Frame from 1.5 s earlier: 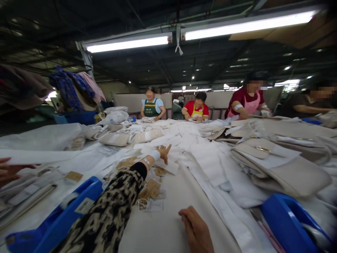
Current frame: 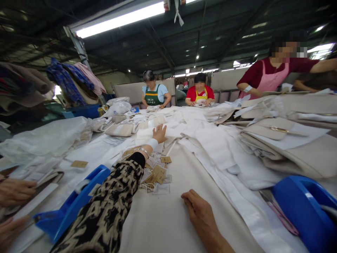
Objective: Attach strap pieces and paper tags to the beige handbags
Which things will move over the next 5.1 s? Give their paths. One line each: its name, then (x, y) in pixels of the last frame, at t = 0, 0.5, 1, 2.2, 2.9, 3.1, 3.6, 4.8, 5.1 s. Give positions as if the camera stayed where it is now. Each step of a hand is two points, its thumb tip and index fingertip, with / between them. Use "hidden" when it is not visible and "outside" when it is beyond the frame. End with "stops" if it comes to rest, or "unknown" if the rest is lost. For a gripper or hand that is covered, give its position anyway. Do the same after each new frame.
beige handbag with gold clasp: (292, 148) (292, 148) (292, 148) (292, 148) (292, 148) (292, 148) (297, 145) (290, 87) (227, 228)
left hand: (166, 139)/(166, 127) (175, 154)/(173, 151) (175, 146)/(173, 144) (165, 174)/(169, 167) (187, 172)/(192, 169) (188, 176)/(194, 172) (189, 179)/(194, 173) (191, 178)/(193, 171) unknown
right hand: (188, 199)/(182, 202) (188, 199)/(182, 202) (189, 199)/(182, 202) (188, 200)/(181, 201) (206, 184)/(198, 182) (238, 153)/(240, 140) (254, 140)/(255, 129) (333, 72)/outside (308, 208)/(265, 186)

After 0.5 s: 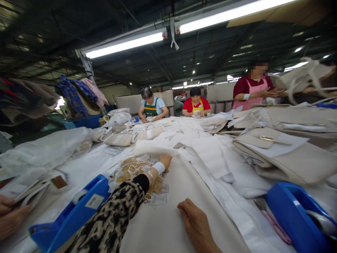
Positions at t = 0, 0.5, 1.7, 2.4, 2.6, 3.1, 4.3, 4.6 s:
beige handbag with gold clasp: (279, 154) (279, 154) (279, 154) (279, 154) (279, 154) (283, 153) (261, 105) (217, 233)
left hand: (173, 163)/(171, 160) (173, 155)/(171, 153) (163, 183)/(166, 177) (183, 181)/(189, 178) (185, 185)/(190, 182) (186, 189)/(191, 183) (187, 186)/(189, 180) unknown
right hand: (185, 208)/(179, 212) (185, 208)/(179, 212) (185, 209)/(178, 211) (200, 191)/(193, 190) (229, 161)/(230, 149) (245, 149)/(245, 138) (282, 97)/(289, 84) (267, 201)/(244, 188)

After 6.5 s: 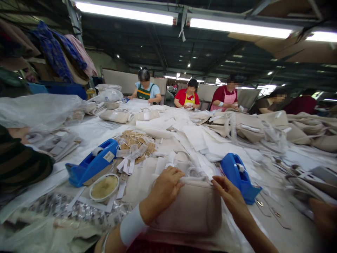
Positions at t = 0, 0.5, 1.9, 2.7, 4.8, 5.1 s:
beige handbag with gold clasp: (185, 202) (187, 205) (182, 200) (182, 205) (161, 201) (164, 200)
left hand: (182, 184)/(187, 177) (200, 180)/(202, 182) (183, 185)/(185, 177) (162, 185)/(158, 174) (154, 198)/(158, 194) (158, 190)/(158, 176)
right hand: (213, 181)/(212, 178) (212, 189)/(214, 181) (210, 185)/(211, 175) (207, 186)/(209, 176) unknown

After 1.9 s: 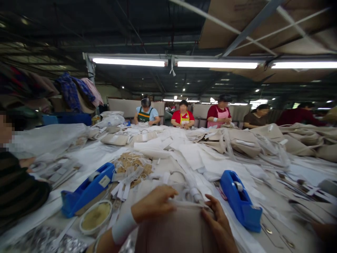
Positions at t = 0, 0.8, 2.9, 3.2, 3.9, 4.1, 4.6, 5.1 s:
beige handbag with gold clasp: (174, 225) (177, 233) (158, 228) (161, 227) (169, 229) (172, 232) (177, 225) (182, 223)
left hand: (176, 208)/(179, 199) (154, 209)/(153, 197) (147, 226)/(152, 221) (152, 215)/(152, 199) (152, 215)/(155, 206) (154, 217)/(156, 207) (156, 206)/(155, 201) unknown

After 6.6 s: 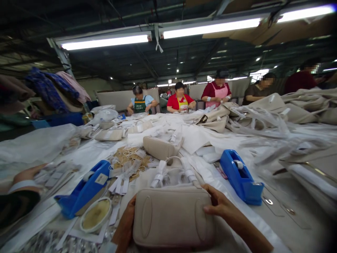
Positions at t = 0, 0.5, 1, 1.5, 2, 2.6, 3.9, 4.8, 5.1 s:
beige handbag with gold clasp: (174, 214) (175, 216) (175, 217) (173, 213) (173, 211) (172, 212) (182, 228) (175, 207) (172, 202)
left hand: (146, 199)/(147, 196) (146, 197)/(150, 193) (148, 196)/(149, 193) (148, 195)/(147, 200) (148, 195)/(147, 201) (148, 195)/(146, 202) (182, 207)/(183, 197) (174, 206)/(177, 198) (166, 194)/(172, 185)
right hand: (206, 210)/(203, 198) (198, 200)/(197, 189) (194, 196)/(196, 186) (192, 193)/(197, 197) (196, 194)/(202, 186) (193, 191)/(197, 199) (195, 198)/(199, 198) (179, 192)/(169, 185) (178, 192)/(169, 179)

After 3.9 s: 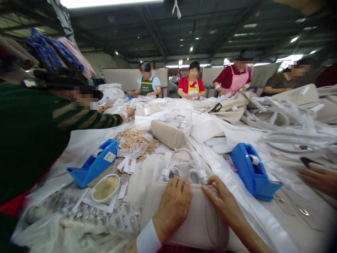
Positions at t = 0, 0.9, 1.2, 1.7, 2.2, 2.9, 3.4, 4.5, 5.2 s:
beige handbag with gold clasp: (190, 212) (183, 192) (180, 186) (182, 213) (183, 210) (188, 202) (193, 199) hidden hidden
left hand: (191, 194)/(192, 185) (181, 190)/(184, 184) (174, 178)/(180, 170) (174, 167)/(175, 161) (172, 158)/(177, 157) (188, 160)/(191, 161) (188, 163)/(190, 162) unknown
right hand: (205, 187)/(209, 188) (188, 179)/(179, 171) (187, 178)/(179, 166) (191, 180)/(182, 163) (185, 178)/(177, 175) (199, 168)/(195, 168) (179, 152)/(170, 152) (144, 152)/(142, 153) (118, 137)/(122, 139)

